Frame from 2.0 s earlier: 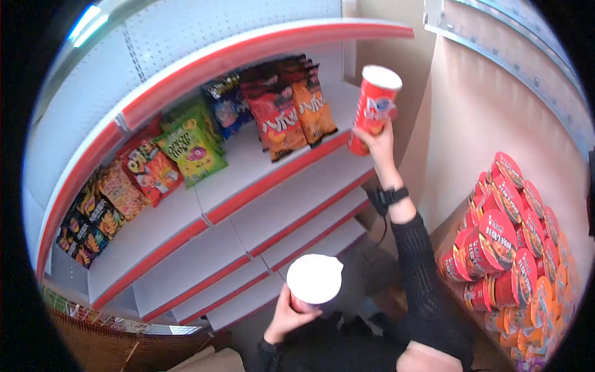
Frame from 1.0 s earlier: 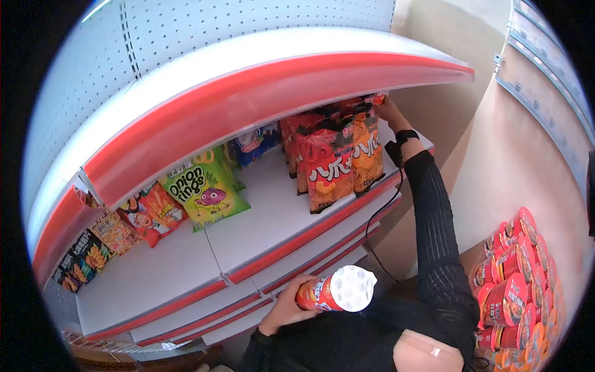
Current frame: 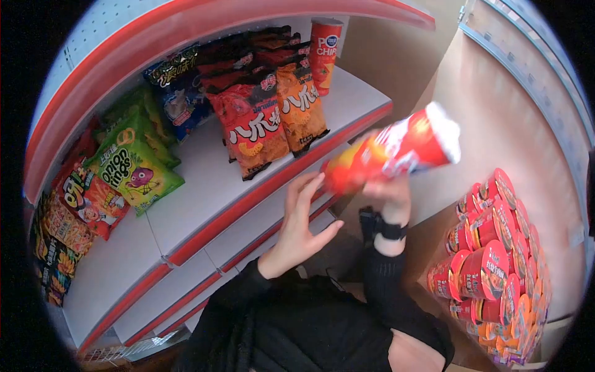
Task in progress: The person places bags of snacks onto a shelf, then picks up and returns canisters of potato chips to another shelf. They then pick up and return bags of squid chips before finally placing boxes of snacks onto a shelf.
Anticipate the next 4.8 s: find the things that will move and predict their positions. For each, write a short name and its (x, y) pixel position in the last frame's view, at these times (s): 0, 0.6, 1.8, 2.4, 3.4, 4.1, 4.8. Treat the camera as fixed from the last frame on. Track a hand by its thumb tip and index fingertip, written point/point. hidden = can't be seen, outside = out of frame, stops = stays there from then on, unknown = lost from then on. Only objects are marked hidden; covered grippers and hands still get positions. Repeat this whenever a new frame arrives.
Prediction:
red potato chip canister: (390, 151) (365, 58) (347, 55) (347, 55) hidden hidden hidden
left hand: (337, 222)/(324, 179) (272, 277)/(275, 264) (255, 289)/(257, 279) (306, 326)/(314, 321) outside outside unknown
right hand: (367, 184)/(374, 141) (363, 67)/(363, 49) (359, 75)/(370, 66) (342, 313)/(341, 303) outside unknown

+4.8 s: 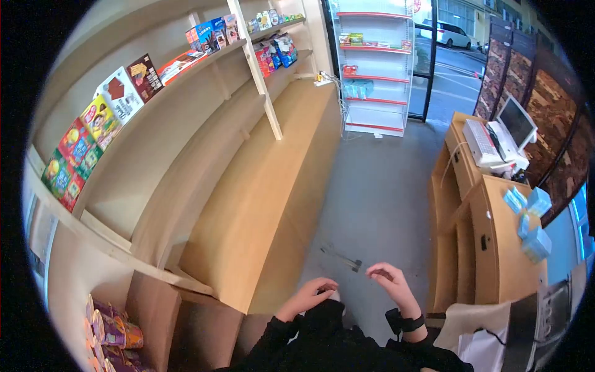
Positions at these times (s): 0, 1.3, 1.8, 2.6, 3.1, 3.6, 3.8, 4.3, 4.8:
orange-red potato chip canister: (262, 61) (262, 61) (262, 61) (266, 61) (294, 67) (315, 77) (316, 82) (325, 97) (308, 127)
purple potato chip canister: (270, 59) (270, 59) (270, 59) (270, 59) (270, 59) (268, 60) (271, 58) (296, 86) (274, 124)
left hand: (333, 293)/(337, 286) (334, 89)/(333, 84) (302, 75)/(298, 70) (271, 61)/(263, 61) (302, 66)/(291, 71) (320, 73)/(311, 82) (319, 79)/(312, 87) (329, 90)/(318, 105) (314, 118)/(305, 133)
right hand: (374, 275)/(370, 271) (367, 97)/(364, 96) (353, 86)/(351, 87) (329, 70)/(327, 70) (291, 52)/(285, 45) (260, 55)/(260, 47) (265, 56)/(265, 48) (297, 73)/(279, 74) (277, 107)/(254, 114)

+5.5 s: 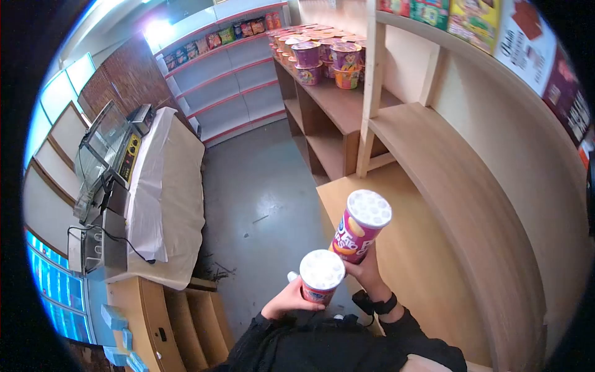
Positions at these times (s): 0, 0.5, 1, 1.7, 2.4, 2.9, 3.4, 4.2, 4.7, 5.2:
orange-red potato chip canister: (320, 279) (251, 173) (247, 114) (222, 94) (216, 78) (233, 60) (238, 52) (233, 50) (243, 43) (246, 42)
purple potato chip canister: (359, 228) (293, 148) (280, 106) (241, 85) (233, 74) (249, 57) (253, 45) (260, 19) (265, 22) (266, 22)
left hand: (324, 309)/(326, 277) (260, 203)/(267, 184) (254, 135)/(257, 127) (227, 105)/(230, 103) (221, 86)/(222, 86) (235, 67)/(238, 67) (238, 60)/(244, 60) (233, 57)/(237, 56) (242, 50)/(247, 48) (244, 50)/(250, 47)
right hand: (333, 263)/(353, 228) (270, 167)/(289, 146) (260, 119)/(266, 107) (230, 94)/(241, 84) (224, 81)/(231, 75) (240, 63)/(248, 58) (244, 53)/(251, 49) (258, 23)/(265, 18) (264, 26)/(269, 21) (265, 28)/(270, 22)

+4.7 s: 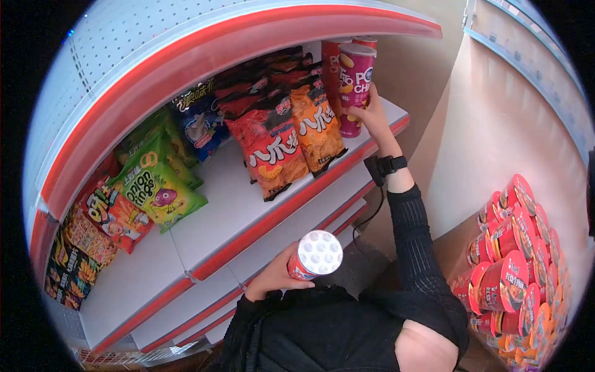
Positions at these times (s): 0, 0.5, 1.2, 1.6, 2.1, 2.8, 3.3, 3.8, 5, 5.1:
orange-red potato chip canister: (313, 258) (321, 248) (315, 245) (320, 246) (322, 241) (316, 241) (410, 122) (389, 86) (375, 88) (375, 88)
left hand: (313, 286)/(309, 243) (317, 275)/(316, 236) (317, 275)/(313, 237) (320, 274)/(316, 233) (328, 273)/(321, 227) (337, 262)/(328, 214) (354, 225)/(338, 175) (329, 238)/(316, 198) (297, 338)/(299, 320) (294, 357)/(298, 345)
right hand: (345, 109)/(358, 80) (339, 110)/(354, 82) (344, 117)/(358, 87) (333, 113)/(357, 84) (358, 114)/(380, 91) (374, 195)/(374, 140) (391, 158)/(406, 123) (382, 101)/(391, 80) (325, 233)/(327, 211) (311, 276)/(309, 258)

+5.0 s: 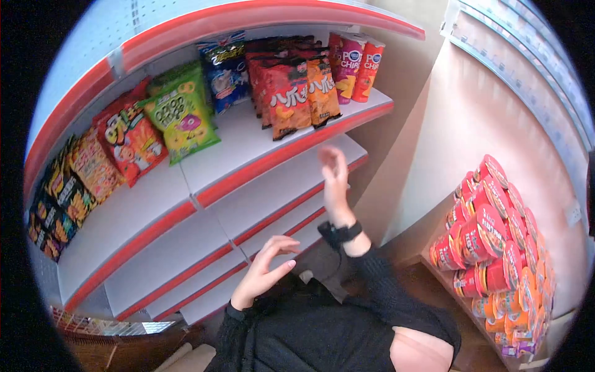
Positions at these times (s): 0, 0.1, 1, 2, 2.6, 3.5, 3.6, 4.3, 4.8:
left hand: (293, 263)/(296, 243) (289, 286)/(294, 271) outside unknown
right hand: (323, 168)/(326, 149) (308, 208)/(308, 190) outside unknown

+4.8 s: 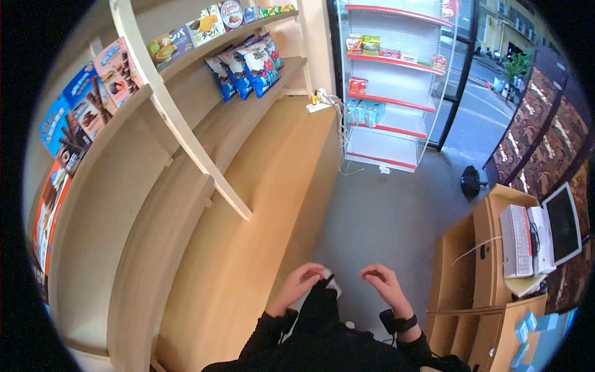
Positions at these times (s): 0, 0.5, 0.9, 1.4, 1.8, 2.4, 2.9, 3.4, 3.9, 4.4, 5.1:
blue and white squid chip bag: (259, 68) (259, 68) (259, 68) (259, 68) (256, 65) (295, 67) (310, 84) (295, 89) (262, 90) (249, 117) (183, 182)
blue and white squid chip bag: (237, 73) (237, 73) (237, 73) (237, 73) (237, 73) (237, 73) (236, 72) (234, 78) (237, 98) (258, 142) (209, 220)
left hand: (319, 276)/(323, 269) (312, 156)/(314, 148) (291, 131)/(290, 124) (272, 88)/(258, 81) (271, 86)/(250, 81) (300, 79)/(283, 70) (248, 82)/(233, 84) (246, 86)/(233, 88) (258, 100)/(243, 105) (282, 128)/(272, 144) (226, 192)/(223, 217)
right hand: (368, 276)/(364, 272) (342, 170)/(338, 165) (317, 139)/(314, 137) (278, 71)/(277, 62) (275, 75)/(271, 63) (307, 86)/(300, 82) (321, 90)/(316, 89) (307, 92)/(298, 96) (276, 87)/(263, 95) (267, 109)/(242, 122) (199, 171)/(174, 191)

